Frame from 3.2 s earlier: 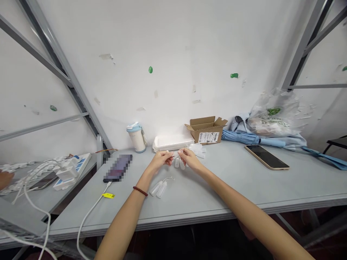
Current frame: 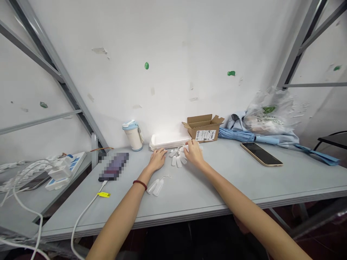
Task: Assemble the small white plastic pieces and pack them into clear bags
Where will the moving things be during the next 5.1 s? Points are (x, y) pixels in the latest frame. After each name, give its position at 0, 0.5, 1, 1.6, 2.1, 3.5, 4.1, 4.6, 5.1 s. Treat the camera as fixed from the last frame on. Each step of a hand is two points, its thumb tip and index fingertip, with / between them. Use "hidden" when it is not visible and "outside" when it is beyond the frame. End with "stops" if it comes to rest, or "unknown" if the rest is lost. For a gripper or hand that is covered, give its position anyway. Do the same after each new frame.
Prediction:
white plastic tag with string: (158, 188) (158, 188) (161, 186) (168, 158) (170, 153) (173, 155) (175, 156) stops
left hand: (164, 156)/(168, 152) (163, 156)/(167, 156) (163, 156)/(166, 156) (166, 151)/(167, 150) (169, 150)/(170, 149) (171, 151)/(173, 152) (174, 153)/(174, 158) (174, 150)/(176, 157) (176, 153)/(177, 158)
right hand: (186, 148)/(185, 145) (162, 193)/(156, 191) (164, 188)/(162, 189) (170, 166)/(167, 165) (172, 164)/(168, 167) (178, 154)/(178, 154) (181, 153)/(180, 154) stops

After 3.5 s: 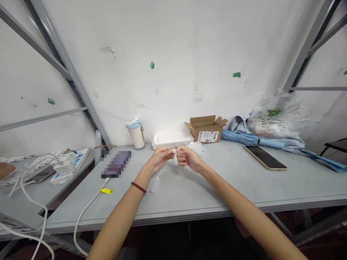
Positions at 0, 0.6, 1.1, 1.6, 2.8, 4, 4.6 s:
left hand: (174, 151)/(175, 152) (177, 152)/(177, 158) (177, 150)/(178, 157) (178, 153)/(179, 158) (174, 150)/(173, 154) (171, 151)/(171, 152) (175, 149)/(173, 157)
right hand: (180, 154)/(180, 154) (183, 153)/(183, 154) (184, 152)/(183, 153) (184, 153)/(184, 154) (179, 151)/(178, 150) (184, 146)/(183, 145) (179, 149)/(180, 155)

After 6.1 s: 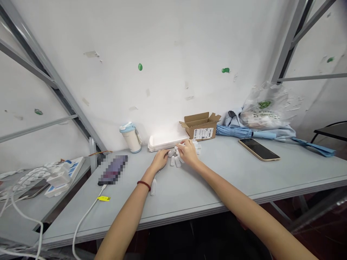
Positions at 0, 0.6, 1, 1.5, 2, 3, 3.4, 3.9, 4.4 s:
white plastic tag with string: (153, 188) (154, 186) (155, 185) (161, 170) (167, 155) (171, 152) (171, 154) (172, 157) (172, 159)
left hand: (167, 156)/(172, 151) (166, 156)/(170, 156) (161, 157)/(162, 156) (157, 158)/(157, 158) (164, 154)/(164, 154) (167, 155)/(169, 153) (168, 153)/(168, 157) (169, 154)/(169, 153) (169, 150)/(170, 156)
right hand: (179, 148)/(174, 145) (149, 214)/(143, 195) (150, 208)/(148, 197) (159, 179)/(159, 179) (169, 159)/(166, 160) (176, 148)/(176, 148) (172, 148)/(176, 153) (173, 146)/(179, 158) (173, 146)/(179, 158)

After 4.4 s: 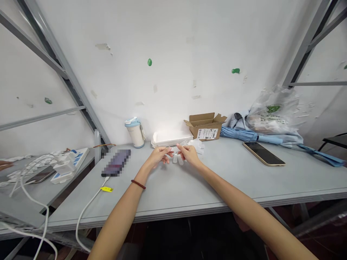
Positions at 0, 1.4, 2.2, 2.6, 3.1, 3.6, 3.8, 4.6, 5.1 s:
right hand: (177, 144)/(182, 156) (176, 148)/(176, 153) (177, 146)/(182, 153) (175, 147)/(176, 151) (175, 149)/(173, 148) (178, 148)/(176, 147) (180, 147)/(178, 144) (179, 150)/(175, 147) (178, 150)/(175, 146)

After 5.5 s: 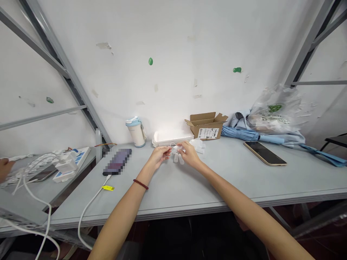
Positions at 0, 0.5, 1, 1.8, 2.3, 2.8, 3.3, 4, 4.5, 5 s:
left hand: (171, 147)/(172, 149) (173, 149)/(172, 152) (175, 151)/(174, 154) (170, 148)/(169, 150) (158, 147)/(157, 148) (154, 149)/(153, 144) (158, 148)/(158, 144) (165, 149)/(166, 148) (171, 146)/(172, 149) (174, 149)/(173, 150)
right hand: (179, 149)/(176, 147) (179, 153)/(176, 150) (179, 154)/(177, 152) (175, 152)/(174, 149) (172, 156)/(170, 150) (170, 158)/(172, 154) (170, 158)/(173, 156) (181, 144)/(181, 142) (185, 140)/(187, 141) (183, 142)/(185, 144)

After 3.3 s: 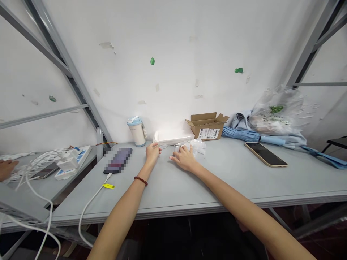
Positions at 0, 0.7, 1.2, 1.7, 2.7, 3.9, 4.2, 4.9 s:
left hand: (159, 148)/(159, 144) (165, 149)/(166, 148) (172, 146)/(173, 149) (175, 148)/(174, 150) (175, 149)/(174, 150) (175, 152)/(174, 155) (171, 147)/(173, 151) (158, 146)/(157, 148)
right hand: (170, 157)/(174, 156) (182, 143)/(182, 141) (185, 139)/(188, 141) (184, 142)/(186, 144) (184, 142)/(186, 144) (183, 146)/(180, 148) (182, 145)/(180, 146) (169, 166)/(169, 159)

